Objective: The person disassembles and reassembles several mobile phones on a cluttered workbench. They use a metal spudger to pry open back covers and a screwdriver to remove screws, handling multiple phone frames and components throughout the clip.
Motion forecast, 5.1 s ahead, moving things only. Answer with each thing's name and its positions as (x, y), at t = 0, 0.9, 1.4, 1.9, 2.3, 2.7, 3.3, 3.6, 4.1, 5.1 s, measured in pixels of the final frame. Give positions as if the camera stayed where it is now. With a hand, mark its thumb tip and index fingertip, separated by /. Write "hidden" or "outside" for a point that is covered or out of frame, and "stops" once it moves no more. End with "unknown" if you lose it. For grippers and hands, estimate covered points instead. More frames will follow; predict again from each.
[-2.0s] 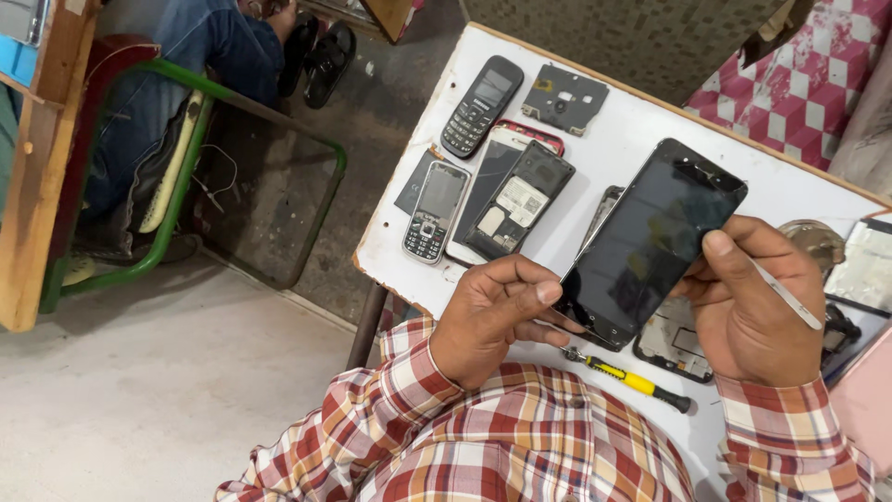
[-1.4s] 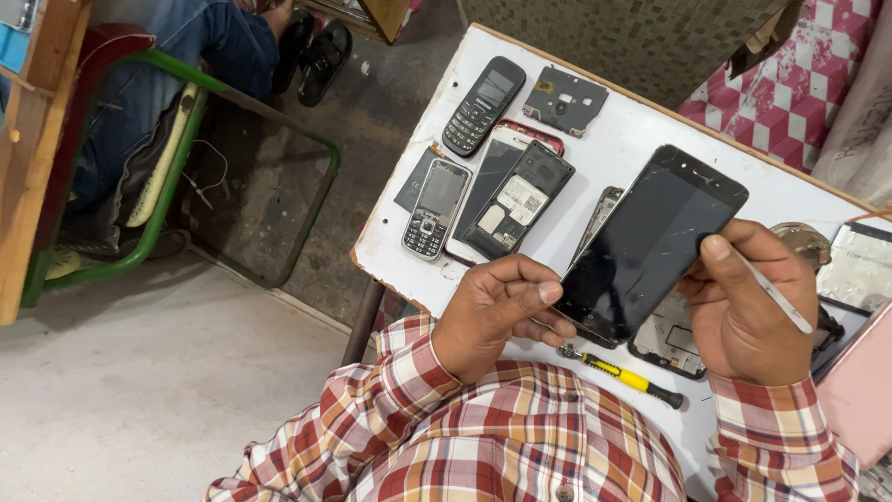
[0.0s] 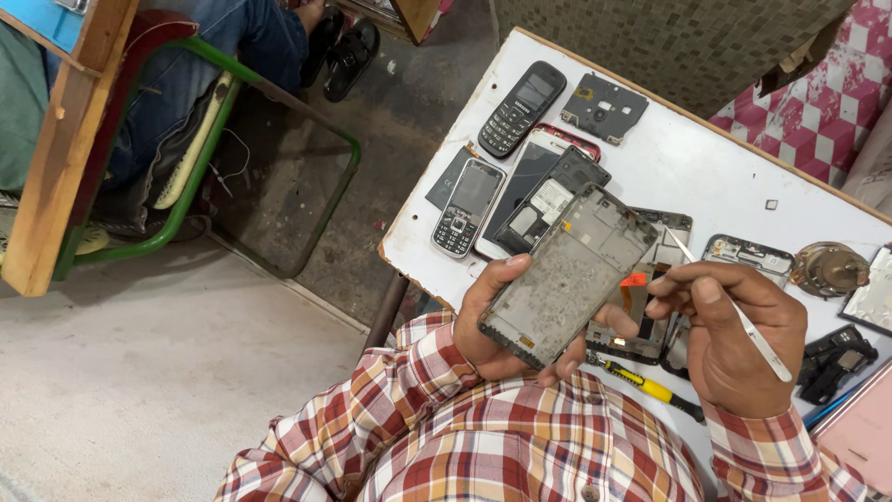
black smartphone display panel: (569, 276) (616, 303) (610, 310) (604, 318) (599, 325) (587, 303) (580, 297) (581, 298) (583, 296) (592, 301)
metal tweezers: (732, 307) (734, 293) (741, 310) (748, 329) (755, 347) (756, 319) (756, 311) (755, 312) (752, 311) (765, 294)
left hand: (521, 252)/(613, 267) (590, 293)/(634, 309) unknown
right hand: (703, 284)/(678, 281) (675, 275)/(690, 254) unknown

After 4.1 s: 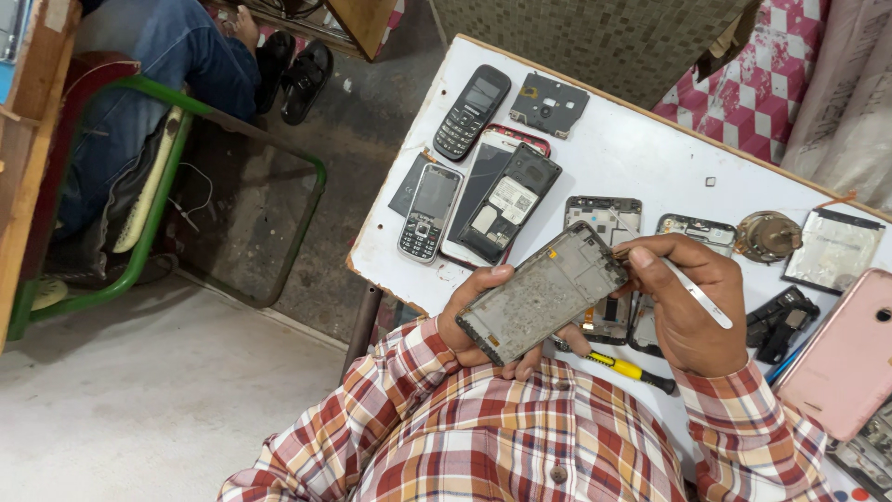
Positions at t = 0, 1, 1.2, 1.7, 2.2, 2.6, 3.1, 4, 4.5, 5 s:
black smartphone display panel: (542, 293) (536, 296) (550, 294) (559, 269) (565, 267) (554, 272) (413, 194) (448, 256) (436, 251) (532, 246)
metal tweezers: (693, 289) (698, 272) (697, 280) (673, 293) (669, 288) (690, 297) (792, 258) (589, 350) (640, 323) (649, 296)
left hand: (504, 262)/(582, 293) (524, 310)/(582, 267) (543, 326)/(576, 254) (565, 330)/(561, 233) (578, 339)/(544, 216) (540, 283)/(536, 246) (412, 218)/(398, 173) (440, 246)/(447, 229) (432, 234)/(441, 219) (513, 257)/(527, 229)
right hand: (640, 254)/(621, 253) (660, 253)/(648, 250) (657, 261)/(650, 254) (627, 289)/(628, 267) (622, 280)/(627, 262) (645, 271)/(641, 253) (751, 240)/(766, 191) (553, 329)/(539, 300) (598, 286)/(593, 262) (608, 279)/(599, 255)

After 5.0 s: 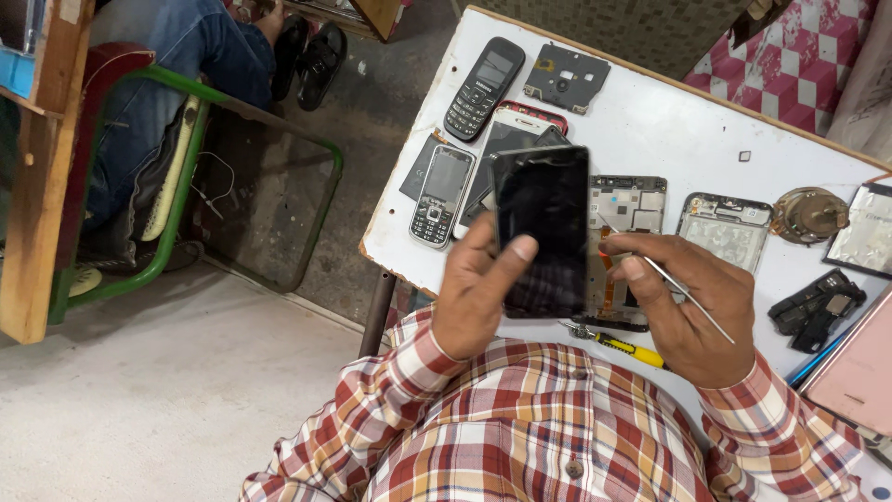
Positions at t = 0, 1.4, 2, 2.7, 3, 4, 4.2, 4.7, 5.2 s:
black smartphone display panel: (541, 230) outside outside outside outside hidden hidden hidden hidden
metal tweezers: (670, 282) hidden outside outside (871, 413) (675, 287) (666, 287) (675, 308) (718, 288)
black keypad phone without back cover: (549, 139) (549, 139) (537, 180) (528, 185) (522, 188) (590, 246) (592, 251) (599, 267) (598, 268)
left hand: (523, 242)/(538, 213) (519, 237)/(511, 194) (517, 230)/(483, 158) (520, 235)/(497, 155) (519, 233)/(503, 157) (565, 268)/(599, 240) (573, 279)/(600, 230) (604, 318)/(609, 234) (604, 323)/(604, 233)
right hand: (625, 264)/(615, 239) outside outside outside (818, 356)/(871, 332) (626, 267)/(634, 224) (618, 268)/(632, 229) (638, 288)/(635, 254) (668, 268)/(661, 229)

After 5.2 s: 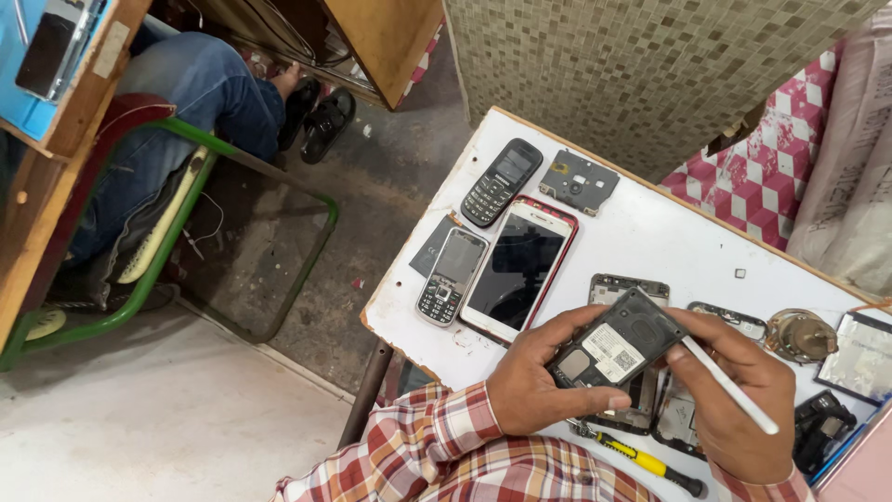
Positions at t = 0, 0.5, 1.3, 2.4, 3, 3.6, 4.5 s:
metal tweezers: (722, 378) (727, 389) (792, 399) (852, 430) (780, 280) hidden hidden
black keypad phone without back cover: (615, 351) (623, 362) (680, 393) (708, 335) (728, 349) (737, 342) (727, 344)
silver and black keypad phone: (452, 276) (452, 276) (452, 276) (452, 276) (452, 276) (447, 287) (442, 258)
left hand: (619, 406)/(617, 314) (630, 423)/(618, 317) (616, 174)/(593, 177) (414, 220)/(420, 210) (442, 257)/(420, 216) (456, 346)/(423, 287) (414, 283)/(413, 278)
right hand: (675, 352)/(668, 314) (671, 355)/(662, 327) (748, 372)/(731, 348) (792, 355)/(756, 341) (799, 380)/(777, 368) (795, 376)/(779, 377) (783, 366)/(773, 384)

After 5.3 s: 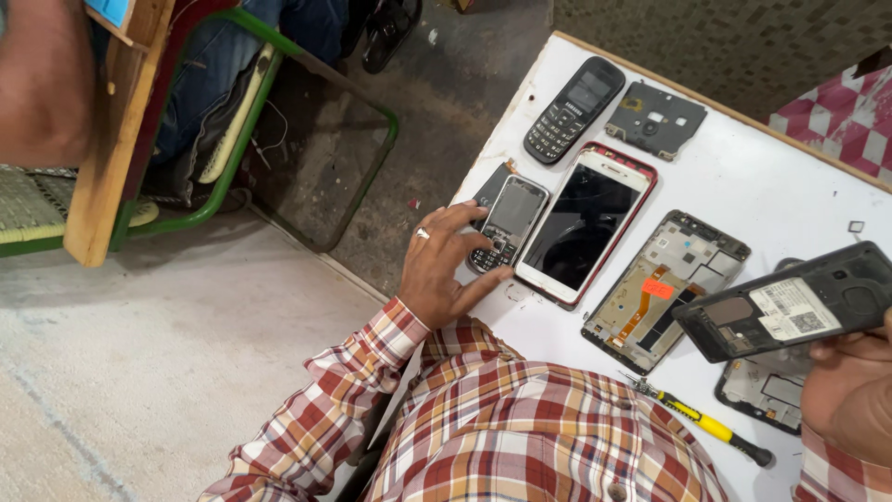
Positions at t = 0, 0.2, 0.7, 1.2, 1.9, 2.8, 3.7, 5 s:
metal tweezers: hidden hidden (833, 355) (851, 350) (865, 341) (830, 332) (837, 340) (888, 357)
black keypad phone without back cover: (786, 305) (785, 303) (719, 317) (730, 314) (740, 300) (713, 296) (706, 293) (715, 312)
black Samsung keypad phone: (573, 110) (573, 110) (569, 111) (540, 95) (594, 109) stops
white smartphone: (581, 226) (581, 226) (581, 226) (581, 226) (581, 226) (543, 189) (571, 192) (643, 239)
left hand: (510, 276)/(487, 249) (520, 222)/(496, 186) (556, 158)/(549, 90) (502, 112)/(524, 90) (592, 243)/(563, 165) (513, 183)/(546, 176) (576, 251)/(539, 138) (635, 243)/(661, 245)
right hand: (867, 338)/(840, 339) (878, 323)/(849, 315) (775, 319)/(785, 294) (795, 314)/(796, 292) (810, 302)/(806, 282) (770, 293)/(774, 267) (773, 293)/(788, 274) (826, 297)/(808, 281)

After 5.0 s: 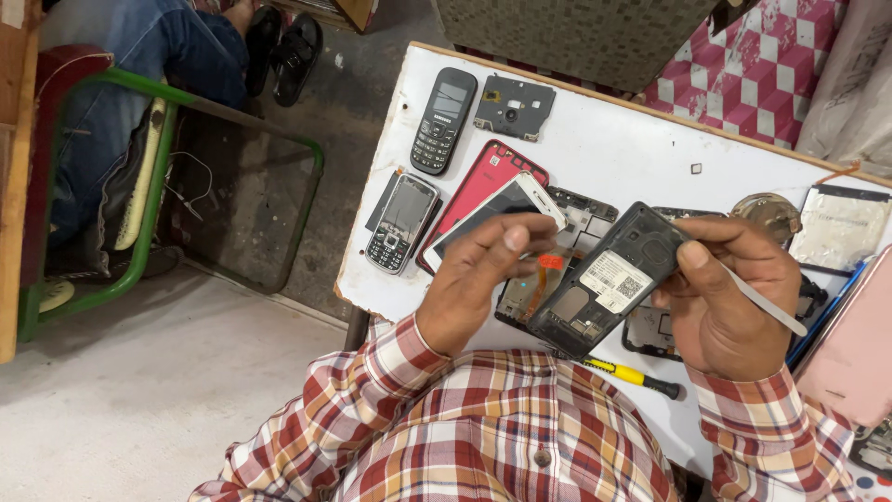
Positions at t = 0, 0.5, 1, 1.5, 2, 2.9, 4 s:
metal tweezers: (753, 293) (706, 295) (693, 320) (689, 304) (709, 305) (736, 283) (763, 267)
black keypad phone without back cover: (609, 280) (578, 282) (552, 268) (557, 264) (564, 262) (553, 285) (550, 279)
left hand: (513, 232)/(550, 227) (543, 248)/(596, 255) (515, 226)/(578, 260) (520, 231)/(574, 255) (538, 251)/(578, 246) (530, 250)/(565, 287) (517, 245)/(559, 286)
right hand: (694, 249)/(680, 236) (659, 266)/(651, 241) (644, 286)/(637, 264) (656, 283)/(663, 256) (658, 275)/(661, 261) (663, 267)/(649, 263) (734, 258)/(705, 253)

